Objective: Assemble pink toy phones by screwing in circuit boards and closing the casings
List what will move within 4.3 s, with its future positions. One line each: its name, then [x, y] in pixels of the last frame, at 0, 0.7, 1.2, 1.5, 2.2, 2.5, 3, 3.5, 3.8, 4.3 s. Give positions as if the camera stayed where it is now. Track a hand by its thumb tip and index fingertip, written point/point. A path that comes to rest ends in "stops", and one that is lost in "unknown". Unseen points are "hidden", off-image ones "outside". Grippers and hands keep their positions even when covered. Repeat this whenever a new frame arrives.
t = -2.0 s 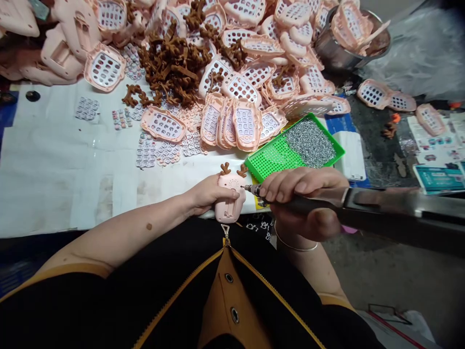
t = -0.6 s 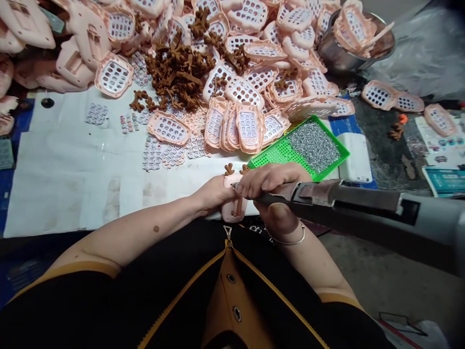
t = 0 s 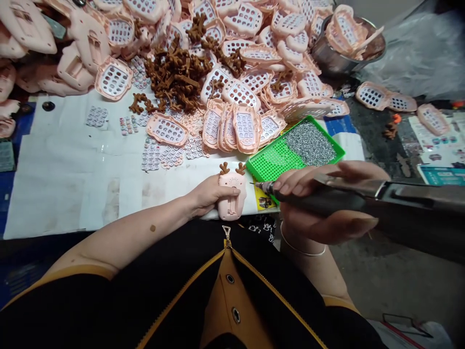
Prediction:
grey electric screwdriver: [371, 206] [329, 227] stops
pink back casing with circuit board: [232, 196] [233, 194] [200, 198] [187, 195] [193, 207] [194, 206] [194, 185] [207, 196] stops
pink front casing with keypad: hidden hidden [201, 196] [187, 195] [196, 208] [198, 208] [197, 186] hidden hidden hidden
brown antler piece: [232, 169] [205, 169] [180, 169] [169, 163] [199, 182] [202, 184] [197, 168] [214, 168] [213, 164] [205, 169]
left hand: [242, 194]/[243, 186] [224, 171]/[242, 170] [188, 183]/[199, 162] [172, 179]/[194, 160] [177, 194]/[211, 189] [183, 200]/[213, 191] [203, 193]/[200, 167] [216, 195]/[209, 176] [214, 192]/[214, 177] [213, 206]/[221, 170]
right hand: [364, 220]/[334, 175] [254, 227]/[267, 192] [215, 202]/[199, 198] [201, 196]/[199, 200] [207, 183]/[208, 181] [209, 184]/[210, 185] [194, 207]/[198, 168] [209, 199]/[210, 171] [210, 191]/[209, 171] [214, 194]/[214, 167]

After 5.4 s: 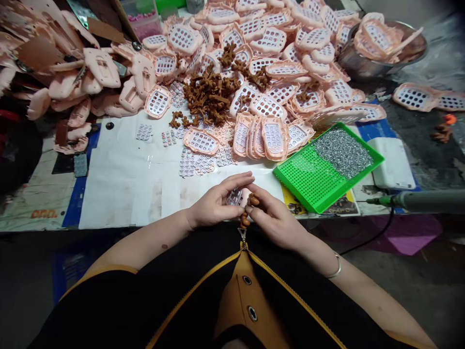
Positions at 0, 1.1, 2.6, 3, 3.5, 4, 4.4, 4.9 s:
pink back casing with circuit board: [240, 202] [212, 198] [212, 198] [211, 194] [209, 196] [208, 194] [215, 194] [214, 195]
brown antler piece: [249, 209] [216, 203] [217, 199] [219, 201] [216, 198] [218, 194] stops
left hand: [242, 212]/[255, 178] [213, 205]/[223, 179] [205, 200]/[219, 190] [214, 206]/[220, 189] [210, 205]/[214, 192] [215, 204]/[214, 185] [218, 204]/[220, 176] [218, 205]/[220, 181]
right hand: [246, 208]/[234, 184] [214, 206]/[205, 184] [219, 207]/[209, 192] [218, 206]/[209, 185] [218, 208]/[212, 194] [217, 204]/[208, 188] [221, 205]/[211, 188] [220, 207]/[212, 187]

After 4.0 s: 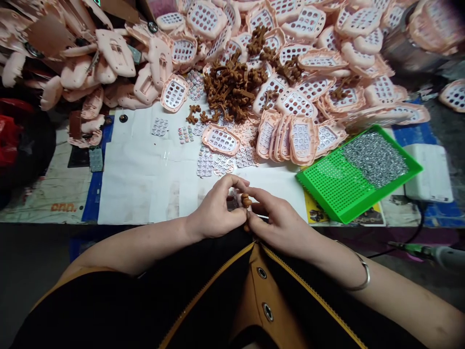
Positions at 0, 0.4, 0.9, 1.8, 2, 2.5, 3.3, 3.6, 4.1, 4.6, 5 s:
pink back casing with circuit board: [235, 202] [242, 202] [240, 202] [261, 173] [264, 176] [269, 201] [259, 205] [257, 202] [256, 198] [252, 199] [255, 202]
pink front casing with keypad: hidden hidden hidden [265, 179] [268, 182] [276, 205] [265, 207] [263, 203] stops
brown antler piece: [246, 203] [250, 201] [247, 202] [287, 161] [287, 157] [294, 165] [260, 185] [259, 183] [260, 185] [258, 191] [257, 186]
left hand: [244, 213]/[243, 193] [246, 212]/[249, 183] [245, 213]/[248, 188] [263, 193]/[258, 187] [277, 199]/[258, 197] [285, 204]/[287, 197] [274, 216]/[270, 189] [271, 212]/[267, 190] [271, 215]/[268, 192] [270, 215]/[264, 191] [263, 208]/[265, 190]
right hand: [246, 214]/[234, 194] [249, 214]/[237, 194] [248, 215]/[238, 193] [311, 172]/[288, 150] [282, 174]/[288, 156] [294, 181]/[290, 161] [263, 205]/[252, 186] [264, 201]/[253, 184] [265, 204]/[258, 190] [260, 207]/[257, 179] [262, 206]/[252, 186]

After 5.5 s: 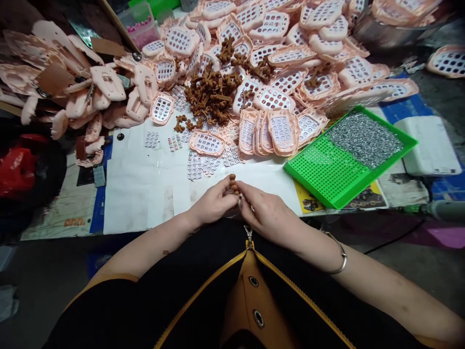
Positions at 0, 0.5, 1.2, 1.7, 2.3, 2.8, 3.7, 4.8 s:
pink back casing with circuit board: [234, 197] [234, 206] [235, 198] [234, 190] [226, 192] [182, 180] [199, 191] [206, 195]
pink front casing with keypad: [242, 196] [238, 195] [246, 190] [260, 183] [264, 184] [272, 180] [259, 177] [265, 178]
brown antler piece: [232, 181] [228, 189] [226, 180] [224, 165] [222, 165] [178, 150] [195, 164] [197, 170]
left hand: [242, 202]/[240, 189] [233, 207]/[236, 190] [226, 198]/[235, 175] [222, 189]/[233, 173] [222, 181]/[235, 176] [174, 167]/[187, 159] [195, 181]/[206, 169] [198, 186]/[212, 176]
right hand: [241, 202]/[231, 189] [237, 202]/[233, 183] [243, 199]/[241, 180] [266, 172]/[257, 171] [276, 172]/[261, 169] [291, 162]/[263, 165] [261, 188]/[259, 176] [258, 204]/[256, 198]

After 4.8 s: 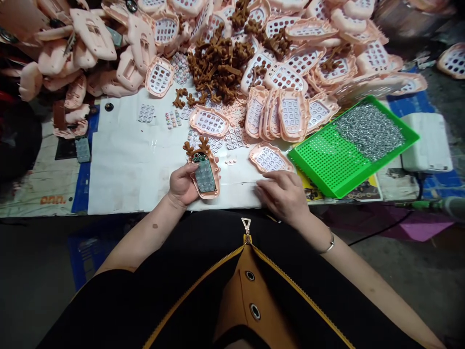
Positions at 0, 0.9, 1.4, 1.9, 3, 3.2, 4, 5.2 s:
pink back casing with circuit board: [206, 176] [208, 177] [212, 179] [213, 184] [214, 184] [213, 186] [213, 188] [216, 194]
brown antler piece: [197, 149] [204, 148] [206, 152] [212, 158] [214, 158] [214, 158] [218, 162] [219, 165]
left hand: [198, 166]/[213, 158] [202, 168]/[214, 159] [207, 170]/[219, 162] [218, 180]/[219, 167] [219, 180]/[222, 167] [218, 180]/[221, 168] [217, 167]/[226, 173] [226, 176]/[226, 179]
right hand: [259, 190]/[257, 184] [335, 165]/[331, 166] [326, 165]/[332, 173] [283, 172]/[279, 163] [233, 167]/[232, 153] [241, 157]/[240, 149] [230, 154]/[229, 163] [216, 167]/[218, 162]

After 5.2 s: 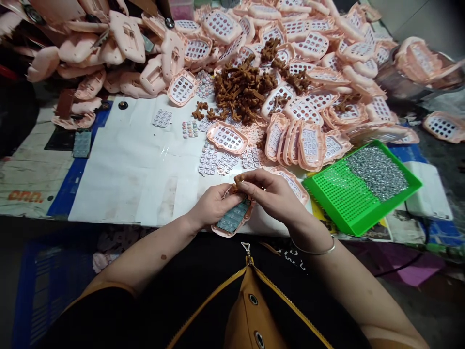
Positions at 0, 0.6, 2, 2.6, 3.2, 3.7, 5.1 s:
brown antler piece: [240, 182] [242, 181] [262, 181] [263, 211] [281, 196] [252, 183] [243, 188]
left hand: [248, 196]/[244, 199] [245, 191]/[246, 198] [247, 192]/[252, 199] [239, 187]/[242, 191] [245, 192]/[248, 199] [248, 195]/[251, 201] [252, 211]/[250, 209]
right hand: [240, 184]/[238, 179] [248, 177]/[243, 177] [272, 178]/[269, 175] [260, 203]/[259, 206] [276, 206]/[284, 203] [261, 194]/[259, 188] [246, 191]/[244, 181]

